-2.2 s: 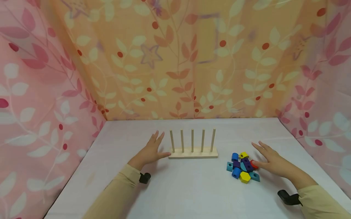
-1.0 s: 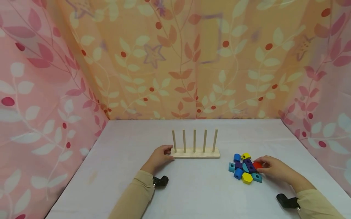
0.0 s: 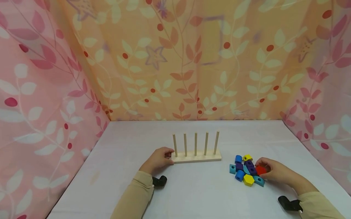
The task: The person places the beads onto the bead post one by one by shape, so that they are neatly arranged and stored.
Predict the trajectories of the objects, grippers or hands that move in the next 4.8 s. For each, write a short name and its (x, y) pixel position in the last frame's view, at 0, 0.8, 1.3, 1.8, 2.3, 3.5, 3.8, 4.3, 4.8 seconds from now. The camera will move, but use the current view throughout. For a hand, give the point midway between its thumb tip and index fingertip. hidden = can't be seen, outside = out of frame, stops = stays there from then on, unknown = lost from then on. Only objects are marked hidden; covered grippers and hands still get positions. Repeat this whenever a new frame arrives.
red hexagonal bead: (261, 170) (260, 169) (252, 154) (234, 137) (215, 127) (174, 130) (174, 130) (173, 134) (174, 139)
right hand: (258, 173) (259, 172) (251, 156) (233, 139) (213, 129) (173, 131) (172, 130) (173, 133) (175, 137)

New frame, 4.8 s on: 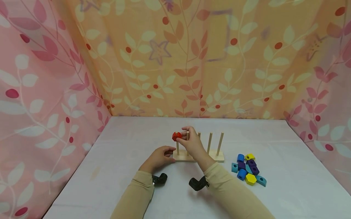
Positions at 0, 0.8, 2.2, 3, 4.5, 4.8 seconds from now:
red hexagonal bead: (177, 136) (178, 149) (178, 152) stops
right hand: (178, 134) (179, 150) (184, 149) (223, 148) (251, 173) (251, 177)

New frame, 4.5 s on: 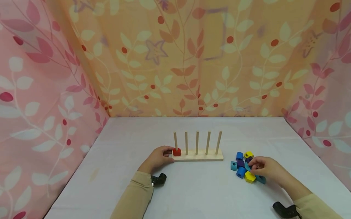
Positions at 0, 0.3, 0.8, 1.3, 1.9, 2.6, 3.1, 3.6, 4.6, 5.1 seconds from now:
yellow hexagonal bead: (250, 177) (249, 177) (249, 177) (249, 178) (247, 181) (236, 155) (214, 138) (192, 128) (175, 127) (175, 132)
right hand: (250, 171) (250, 175) (252, 178) (250, 180) (248, 183) (234, 157) (212, 140) (190, 130) (174, 128) (176, 129)

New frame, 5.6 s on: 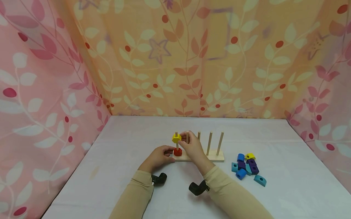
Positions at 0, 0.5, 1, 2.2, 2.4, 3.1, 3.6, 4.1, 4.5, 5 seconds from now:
yellow hexagonal bead: (177, 138) (177, 146) stops
yellow hexagonal bead: (250, 156) (250, 156) (250, 156) (250, 156) (250, 156) (250, 156) (250, 156) (251, 156) (250, 144) (241, 135)
right hand: (178, 138) (179, 146) (180, 146) (215, 145) (227, 146) (253, 156) (254, 157) (252, 159) (250, 146) (240, 133)

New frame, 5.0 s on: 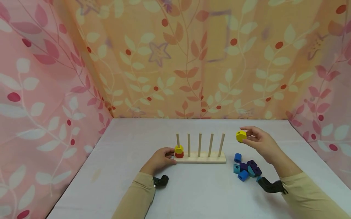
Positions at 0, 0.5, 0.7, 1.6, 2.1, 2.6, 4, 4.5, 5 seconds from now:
yellow hexagonal bead: (241, 136) (221, 132) (212, 129) (180, 129) (178, 131) (178, 135) (179, 144) stops
right hand: (241, 134) (219, 132) (210, 130) (178, 129) (176, 131) (178, 133) (182, 141) (192, 144) (220, 148)

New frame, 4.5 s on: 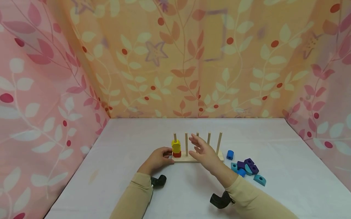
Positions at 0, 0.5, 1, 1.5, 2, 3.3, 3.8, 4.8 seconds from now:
purple cube bead: (254, 169) (254, 169) (254, 169) (254, 169) (255, 168) (251, 151) (232, 131) (192, 127)
right hand: (190, 143) (218, 147) (244, 149) (255, 162) (253, 169) (251, 150) (232, 132) (191, 128)

